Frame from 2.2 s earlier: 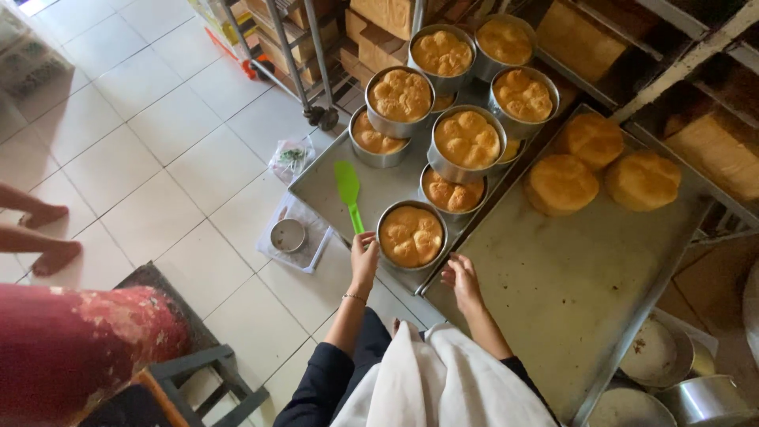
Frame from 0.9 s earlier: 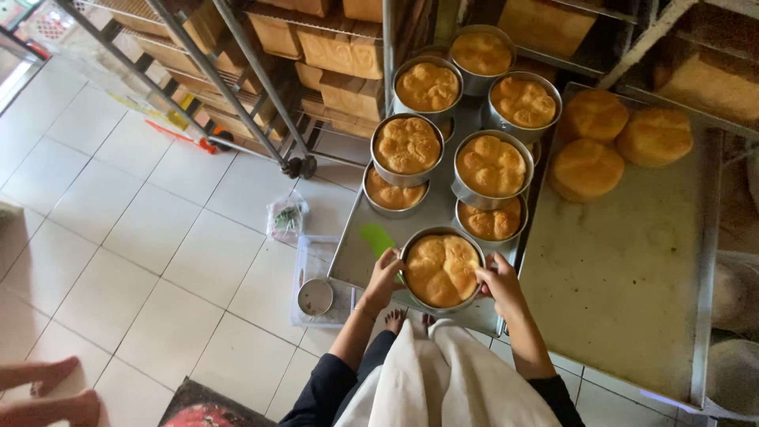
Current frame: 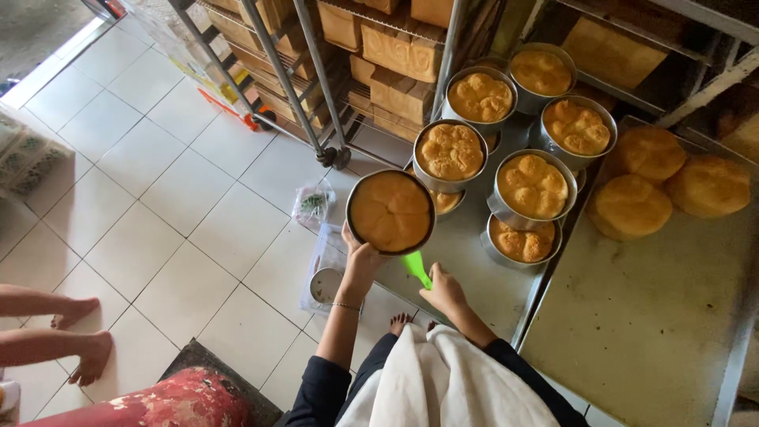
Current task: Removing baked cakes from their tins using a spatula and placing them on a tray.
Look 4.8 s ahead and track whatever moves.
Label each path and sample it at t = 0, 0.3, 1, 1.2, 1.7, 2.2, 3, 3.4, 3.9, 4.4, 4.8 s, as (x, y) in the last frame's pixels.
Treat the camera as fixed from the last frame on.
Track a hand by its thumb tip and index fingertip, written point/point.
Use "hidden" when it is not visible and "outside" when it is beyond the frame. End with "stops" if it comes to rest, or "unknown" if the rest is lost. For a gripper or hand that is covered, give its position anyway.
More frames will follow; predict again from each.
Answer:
round metal cake tin: (390, 212) (397, 199) (405, 180) (409, 181) (424, 195) (433, 214) (447, 232) (447, 242) (448, 198) (428, 180) (420, 182)
round golden cake: (390, 212) (397, 199) (412, 183) (417, 187) (429, 201) (437, 219) (447, 234) (443, 248) (451, 199) (427, 184) (422, 185)
green plastic spatula: (419, 269) (443, 284) (467, 244) (469, 246) (480, 236) (483, 220) (476, 204) (453, 216) (442, 222) (431, 228) (455, 220)
left hand: (374, 249)/(355, 213) (382, 241)/(353, 200) (399, 227)/(353, 180) (399, 231)/(362, 179) (405, 240)/(383, 188) (413, 249)/(397, 200) (416, 240)/(423, 193) (416, 238)/(428, 196) (416, 229)/(411, 173) (403, 218)/(381, 166) (398, 221)/(375, 172)
right hand: (423, 288)/(433, 273) (448, 300)/(455, 297) (474, 285)/(475, 257) (477, 281)/(477, 252) (489, 258)/(480, 239) (495, 239)/(496, 234) (502, 231)/(494, 213) (483, 239)/(474, 219) (452, 242)/(451, 228) (447, 242)/(439, 232) (473, 237)/(474, 238)

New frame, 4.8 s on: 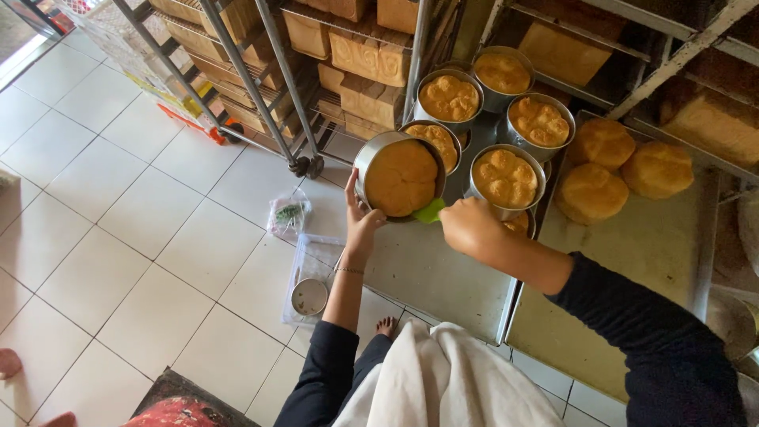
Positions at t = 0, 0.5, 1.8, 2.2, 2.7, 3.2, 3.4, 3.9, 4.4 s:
round metal cake tin: (398, 176) (399, 179) (416, 208) (397, 199) (376, 174) (399, 164) (413, 157) (450, 146) (459, 142)
round golden cake: (401, 178) (405, 180) (415, 211) (398, 202) (377, 175) (404, 168) (423, 165) hidden hidden
green plastic spatula: (434, 211) (443, 178) (418, 171) (426, 170) (448, 268) (439, 278) stops
left hand: (380, 215)/(354, 168) (387, 214)/(363, 172) (379, 216)/(385, 175) (366, 217)/(366, 172) (354, 206)/(338, 176) (379, 204)/(352, 170) (397, 206)/(362, 157) (433, 200)/(423, 153) (437, 196)/(431, 150)
right hand: (453, 225)/(454, 227) (458, 196)/(458, 198) (441, 171)/(407, 169) (484, 172)/(452, 170) (466, 290)/(471, 288) (445, 231)/(455, 203) (461, 178)/(467, 156) (499, 149)/(457, 130) (515, 148)/(470, 124)

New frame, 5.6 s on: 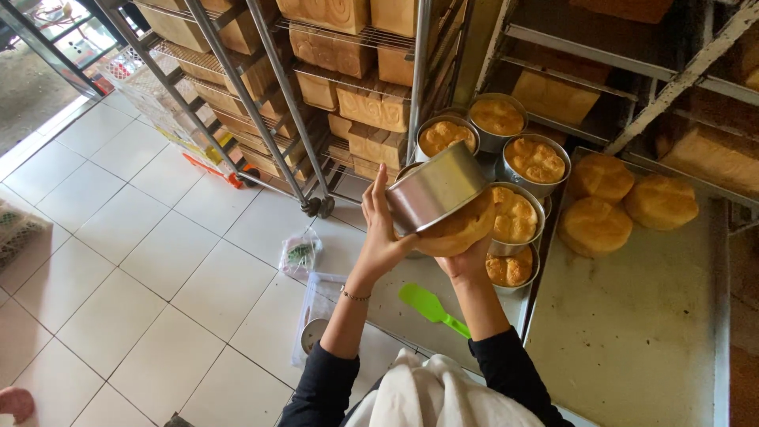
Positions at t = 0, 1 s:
round metal cake tin: (435, 190) (381, 187)
left hand: (416, 238)/(380, 166) (371, 215)/(341, 194)
right hand: (493, 201)/(456, 184) (486, 217)/(449, 200)

